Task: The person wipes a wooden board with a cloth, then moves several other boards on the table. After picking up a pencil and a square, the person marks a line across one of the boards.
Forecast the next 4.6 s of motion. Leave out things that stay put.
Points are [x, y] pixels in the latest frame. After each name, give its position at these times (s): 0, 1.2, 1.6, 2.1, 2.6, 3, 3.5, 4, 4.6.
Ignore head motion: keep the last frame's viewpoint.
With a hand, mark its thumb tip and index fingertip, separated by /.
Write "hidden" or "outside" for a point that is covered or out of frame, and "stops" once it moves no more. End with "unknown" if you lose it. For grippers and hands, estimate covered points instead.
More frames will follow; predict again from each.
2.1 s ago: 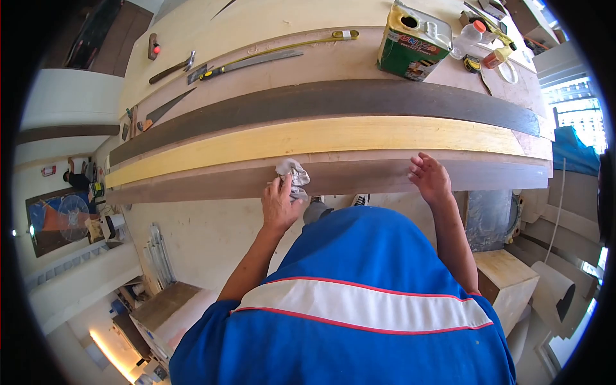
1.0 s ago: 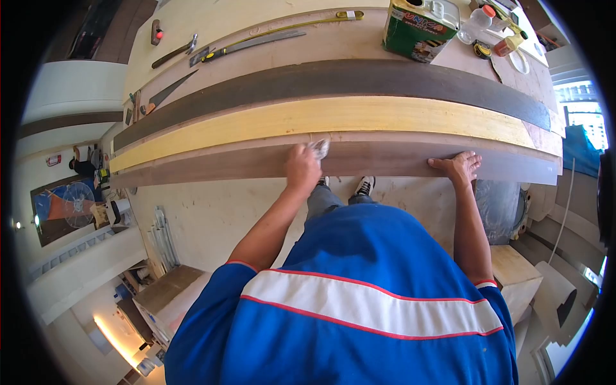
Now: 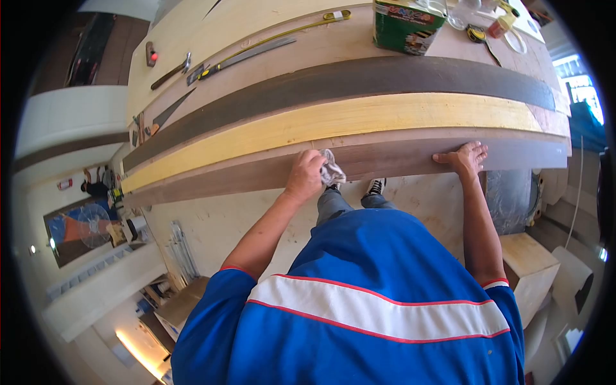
crumpled off-white cloth: [331, 170] [351, 166] [354, 164] [321, 168] [326, 175] [382, 170] [337, 171] [432, 153] [416, 169]
left hand: [322, 169]/[324, 159] [345, 156]/[353, 154] [346, 154]/[353, 153] [321, 156]/[330, 153] [323, 166]/[332, 163] [391, 159]/[396, 159] [318, 155]/[319, 142] [336, 173]/[339, 160] [413, 175]/[415, 151]
right hand: [436, 156]/[480, 143] [408, 154]/[460, 142] [409, 154]/[460, 142] [408, 155]/[460, 142] [408, 155]/[460, 144] [414, 149]/[459, 143] [340, 184]/[344, 168] [446, 162]/[446, 161] [456, 212]/[465, 207]

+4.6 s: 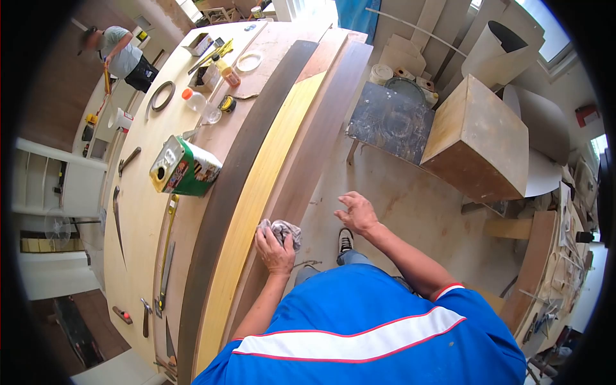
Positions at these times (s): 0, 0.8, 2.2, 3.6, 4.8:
crumpled off-white cloth: [284, 233] [331, 118] [348, 55] [358, 48] [362, 47]
left hand: [287, 237]/[269, 227] [330, 112]/[331, 105] [359, 77]/[355, 72] [357, 50]/[356, 47] [360, 50]/[358, 46]
right hand: [337, 213]/[340, 200] [332, 119]/[333, 106] [357, 40]/[352, 34] [372, 59]/[363, 50] [375, 63]/[366, 54]

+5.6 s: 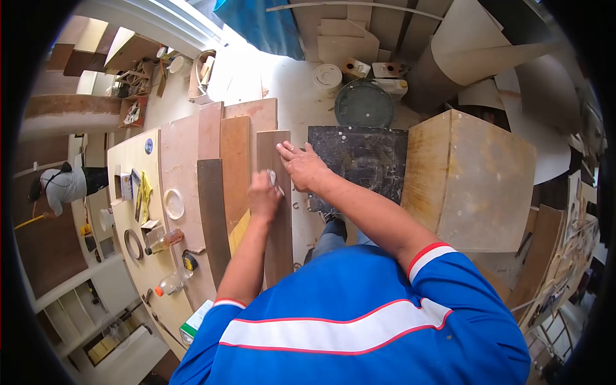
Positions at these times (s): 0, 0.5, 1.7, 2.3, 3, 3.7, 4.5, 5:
crumpled off-white cloth: [272, 179] [275, 184] [273, 151] [274, 188] [269, 159] [269, 181] [255, 151] [256, 153]
left hand: [274, 178]/[270, 174] [275, 186]/[271, 182] [269, 153]/[268, 149] [271, 190]/[270, 186] [266, 180]/[266, 171] [271, 192]/[267, 180] [278, 238]/[255, 228] [280, 241]/[260, 230]
right hand: [299, 174]/[285, 156] [298, 177]/[284, 158] [298, 177]/[282, 156] [300, 179]/[283, 155] [299, 179]/[292, 167] [281, 181]/[267, 170] [260, 157]/[257, 154] [260, 156]/[257, 154]

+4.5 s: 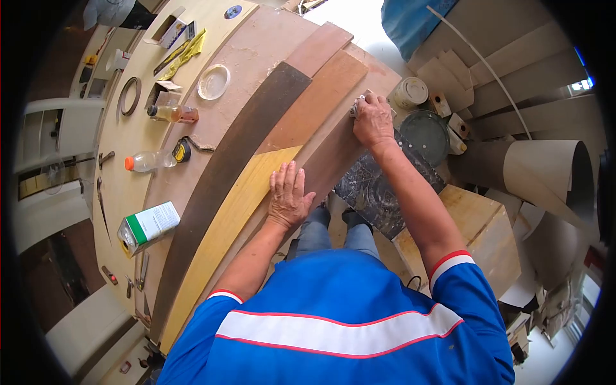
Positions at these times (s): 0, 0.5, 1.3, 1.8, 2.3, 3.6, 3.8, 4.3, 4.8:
crumpled off-white cloth: [359, 104] [359, 107] [359, 113] [359, 119] [340, 136] [362, 111] [352, 129] [365, 111] [360, 111]
right hand: [359, 113]/[359, 107] [360, 112]/[358, 108] [358, 114]/[357, 114] [358, 121]/[358, 119] [341, 136]/[340, 134] [359, 112]/[362, 114] [352, 128]/[352, 125] [360, 113]/[362, 112] [358, 112]/[360, 115]

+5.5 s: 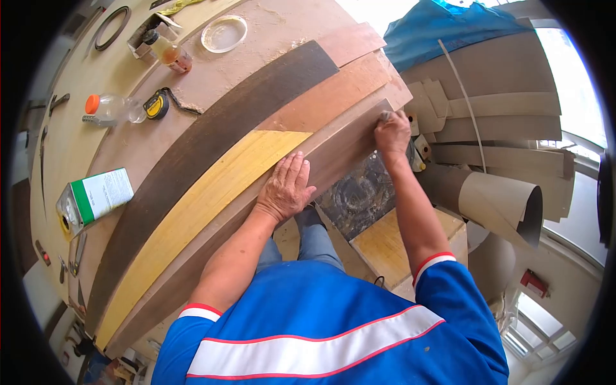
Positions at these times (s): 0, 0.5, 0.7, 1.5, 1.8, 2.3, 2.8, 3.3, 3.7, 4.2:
crumpled off-white cloth: [386, 116] [365, 130] [383, 115] [383, 109] [387, 106] [382, 116] [351, 148] [369, 137] [394, 125] [381, 128]
right hand: [380, 121]/[378, 122] [367, 129]/[366, 129] [378, 118]/[379, 119] [377, 112]/[377, 113] [385, 107]/[384, 108] [380, 116]/[380, 117] [353, 148]/[353, 145] [369, 140]/[369, 136] [390, 132]/[389, 127] [381, 130]/[380, 128]

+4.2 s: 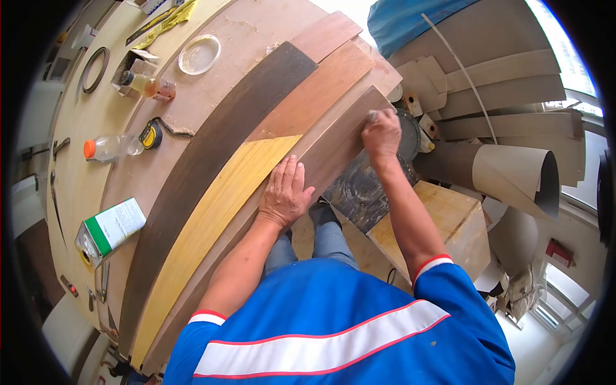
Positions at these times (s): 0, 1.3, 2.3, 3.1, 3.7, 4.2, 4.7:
crumpled off-white cloth: [372, 116] [303, 179] [209, 281] [162, 352] [172, 374] outside [151, 374]
left hand: [309, 192]/[301, 164] [245, 293]/[223, 291] [248, 346]/[248, 347] [246, 371]/[249, 372] outside/[187, 383] [169, 384]/[167, 382] [153, 375]/[149, 374]
right hand: [372, 119]/[371, 117] [304, 173]/[304, 169] [209, 283]/[209, 279] [164, 354]/[163, 352] [170, 378]/[174, 373] outside [155, 354]/[154, 350]

